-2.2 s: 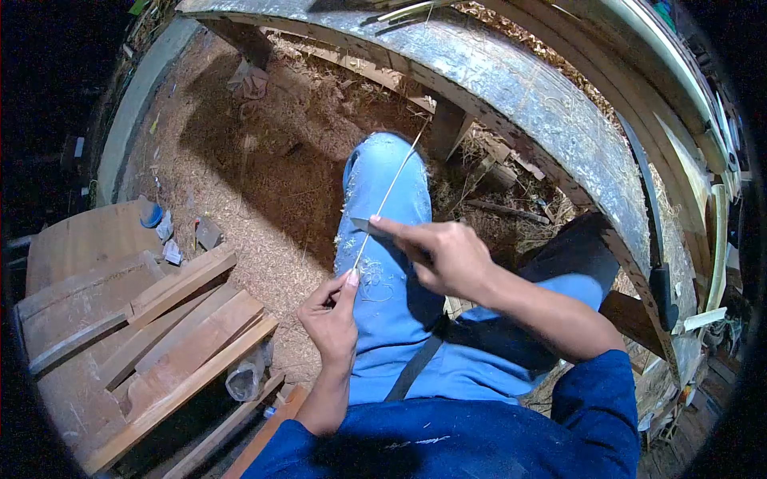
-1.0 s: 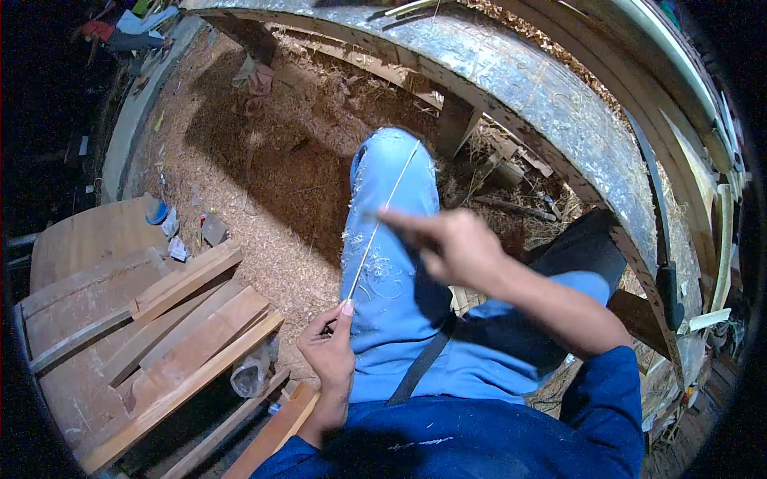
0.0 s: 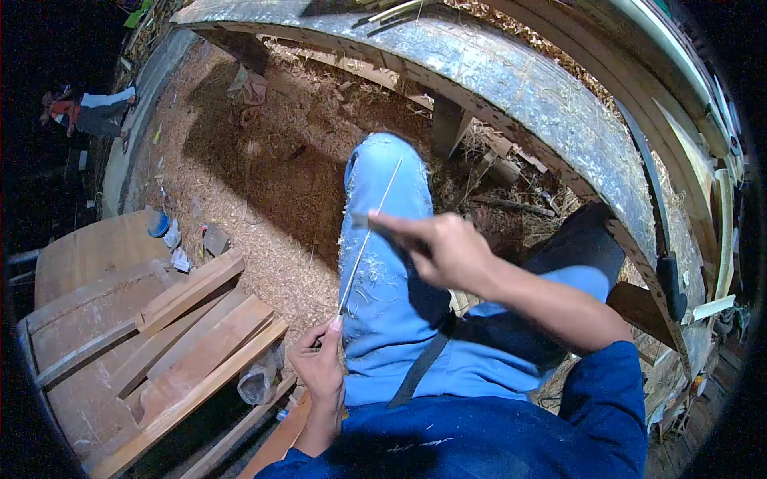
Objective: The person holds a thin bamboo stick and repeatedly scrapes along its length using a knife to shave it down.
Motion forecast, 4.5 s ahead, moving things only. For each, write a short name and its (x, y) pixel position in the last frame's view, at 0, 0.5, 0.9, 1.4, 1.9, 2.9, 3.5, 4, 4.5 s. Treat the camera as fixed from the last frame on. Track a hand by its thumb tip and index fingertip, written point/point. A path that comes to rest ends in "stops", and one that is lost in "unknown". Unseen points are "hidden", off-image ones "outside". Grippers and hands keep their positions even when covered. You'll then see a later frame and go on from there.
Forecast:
thin bamboo stick: (367, 237) (363, 244) (366, 238) (368, 236) (367, 235) (380, 199) (391, 182) (387, 190) (383, 199)
small knife with blue handle: (391, 232) (409, 187) (390, 232) (413, 179) (387, 235) (396, 227) (395, 227) (401, 217) (390, 232)
left hand: (336, 322)/(336, 318) (331, 327)/(332, 323) (338, 321)/(338, 318) (338, 320)/(336, 314) (340, 315)/(343, 312) (350, 285)/(353, 281) (360, 251)/(361, 249) (352, 264)/(356, 262) (352, 276)/(355, 279)
right hand: (423, 247)/(375, 217) (429, 212)/(394, 176) (411, 250)/(375, 219) (428, 199)/(397, 158) (425, 245)/(379, 218) (425, 250)/(379, 212) (418, 247)/(379, 212) (425, 238)/(389, 201) (414, 249)/(376, 214)

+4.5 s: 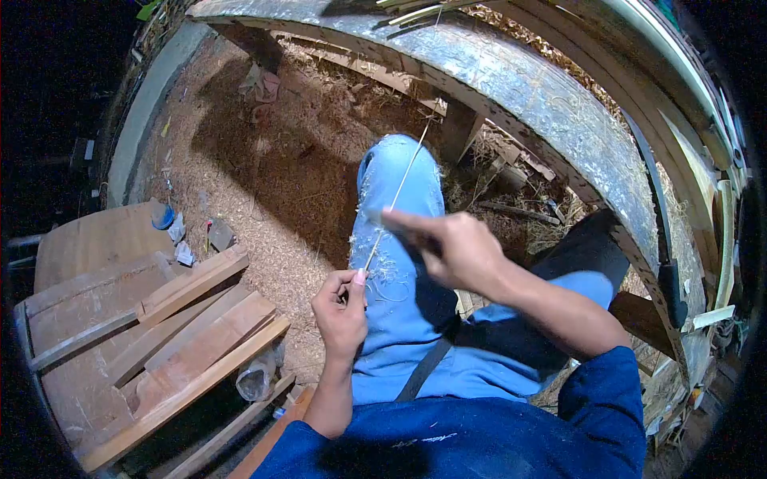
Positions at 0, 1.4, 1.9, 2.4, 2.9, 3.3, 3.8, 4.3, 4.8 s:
thin bamboo stick: (395, 198) (360, 178) (369, 176) (372, 178) (373, 183) stops
small knife with blue handle: (403, 230) (362, 236) (369, 252) (382, 214) (389, 169) (384, 199) (393, 161) (385, 211) (390, 204)
right hand: (425, 248)/(389, 212) (393, 236)/(359, 224) (397, 251)/(366, 243) (400, 220)/(367, 199) (427, 190)/(380, 159) (423, 210)/(365, 186) (435, 180)/(374, 144) (424, 216)/(368, 199) (427, 214)/(370, 193)

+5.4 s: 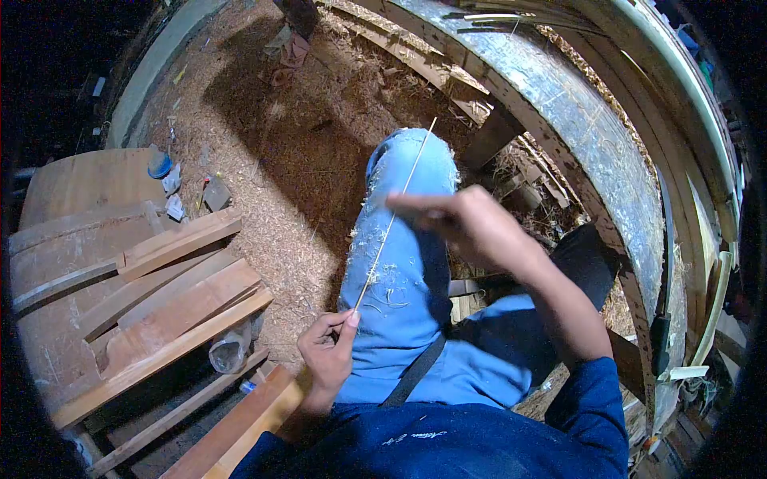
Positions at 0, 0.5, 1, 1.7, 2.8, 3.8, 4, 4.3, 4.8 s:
thin bamboo stick: (393, 218) (387, 224) (387, 208) (484, 88) (512, 100) (442, 101) (456, 112) (522, 148) (566, 165)
small knife with blue handle: (412, 213) (433, 169) (525, 144) (656, 146) (646, 173) (611, 163) (616, 162) (606, 160) (633, 167)
left hand: (355, 317)/(351, 311) (341, 316)/(337, 309) (323, 308)/(321, 302) (311, 116)/(287, 93) (437, 77)/(459, 81) (422, 80)/(427, 71) (457, 97)/(465, 90) (525, 158)/(527, 156) (543, 184)/(543, 183)
right hand: (446, 233)/(394, 196) (465, 197)/(425, 154) (484, 150)/(491, 130) (639, 121)/(620, 114) (652, 144)/(623, 140) (589, 151)/(578, 163) (589, 146)/(578, 162) (587, 134)/(560, 142) (614, 136)/(594, 140)

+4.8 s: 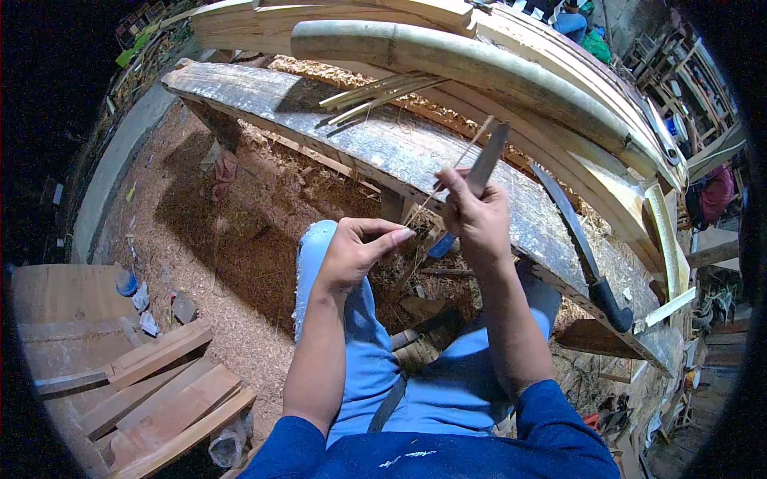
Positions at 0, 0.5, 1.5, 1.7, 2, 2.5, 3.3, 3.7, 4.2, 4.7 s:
thin bamboo stick: (418, 211) (340, 214) (339, 279) (336, 280) (334, 286) (334, 292) (335, 293) (341, 300) (330, 279) (337, 285)
small knife with blue handle: (476, 183) (419, 203) (349, 320) (344, 296) (347, 279) (348, 272) (347, 280) (367, 209) (348, 315) (352, 318)
left hand: (406, 233)/(410, 231) (324, 305)/(334, 309) (330, 338)/(340, 338) (327, 339)/(337, 339) (327, 339)/(336, 339) (327, 354)/(335, 354) (326, 352)/(335, 356) (327, 354)/(337, 358) (323, 338)/(330, 340) (329, 344)/(333, 348)
right hand: (446, 170)/(436, 181) (422, 201)/(406, 181) (365, 330)/(345, 321) (363, 311)/(346, 300) (367, 295)/(344, 281) (366, 285)/(349, 273) (363, 282)/(346, 270) (373, 226)/(372, 220) (360, 328)/(356, 319) (370, 332)/(355, 323)

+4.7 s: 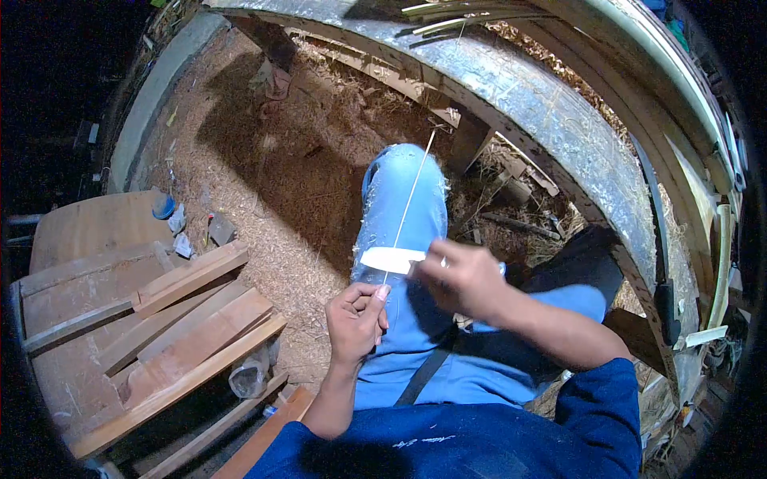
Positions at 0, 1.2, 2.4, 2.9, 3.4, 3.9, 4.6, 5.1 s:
thin bamboo stick: (403, 220) (394, 239) (402, 219) (398, 229) (397, 232) (389, 219) (407, 225) (399, 235)
small knife with blue handle: (416, 262) (415, 222) (415, 249) (421, 214) (418, 219) (470, 180) (413, 291) (422, 222)
left hand: (384, 289)/(387, 293) (378, 309)/(380, 314) (385, 281)/(387, 285) (381, 293)/(382, 299) (382, 300)/(382, 305) (371, 292)/(381, 292) (383, 296)/(390, 298) (375, 308)/(384, 315)
right hand: (433, 281)/(419, 269) (439, 248)/(420, 226) (427, 271)/(417, 254) (440, 234)/(431, 217) (437, 247)/(425, 225) (462, 180)/(463, 181) (428, 305)/(405, 288) (439, 237)/(422, 214)

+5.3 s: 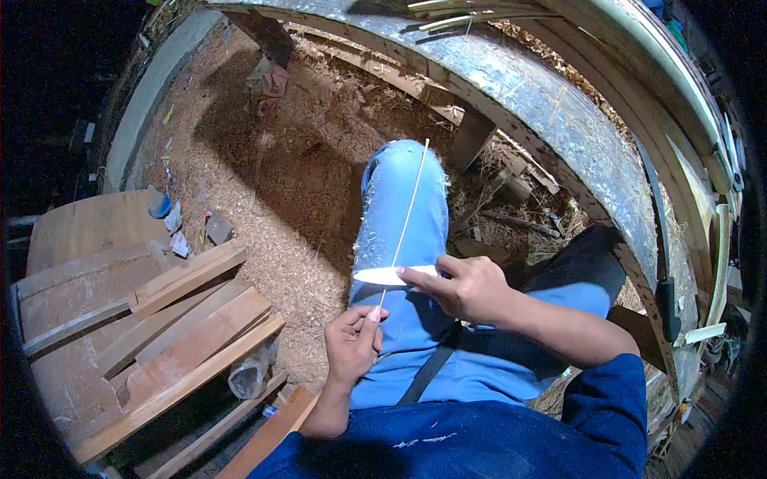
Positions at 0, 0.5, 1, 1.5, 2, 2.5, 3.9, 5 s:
thin bamboo stick: (404, 231) (398, 240) (397, 248) (395, 249) (394, 245) (395, 242) (402, 250) (392, 246)
small knife with blue handle: (411, 277) (437, 198) (421, 239) (421, 239) (461, 161) (438, 194) (468, 159) (423, 229)
left hand: (377, 309)/(387, 314) (372, 321)/(381, 324) (371, 323)/(377, 325) (369, 324)/(378, 327) (369, 325)/(379, 331) (371, 326)/(381, 332) (370, 331)/(376, 336) (372, 329)/(371, 332)
right hand: (440, 282)/(410, 267) (453, 213)/(440, 189) (443, 257)/(421, 234) (440, 256)/(417, 237) (478, 182)/(463, 157) (450, 213)/(439, 190) (474, 181)/(467, 159) (438, 244)/(423, 220)

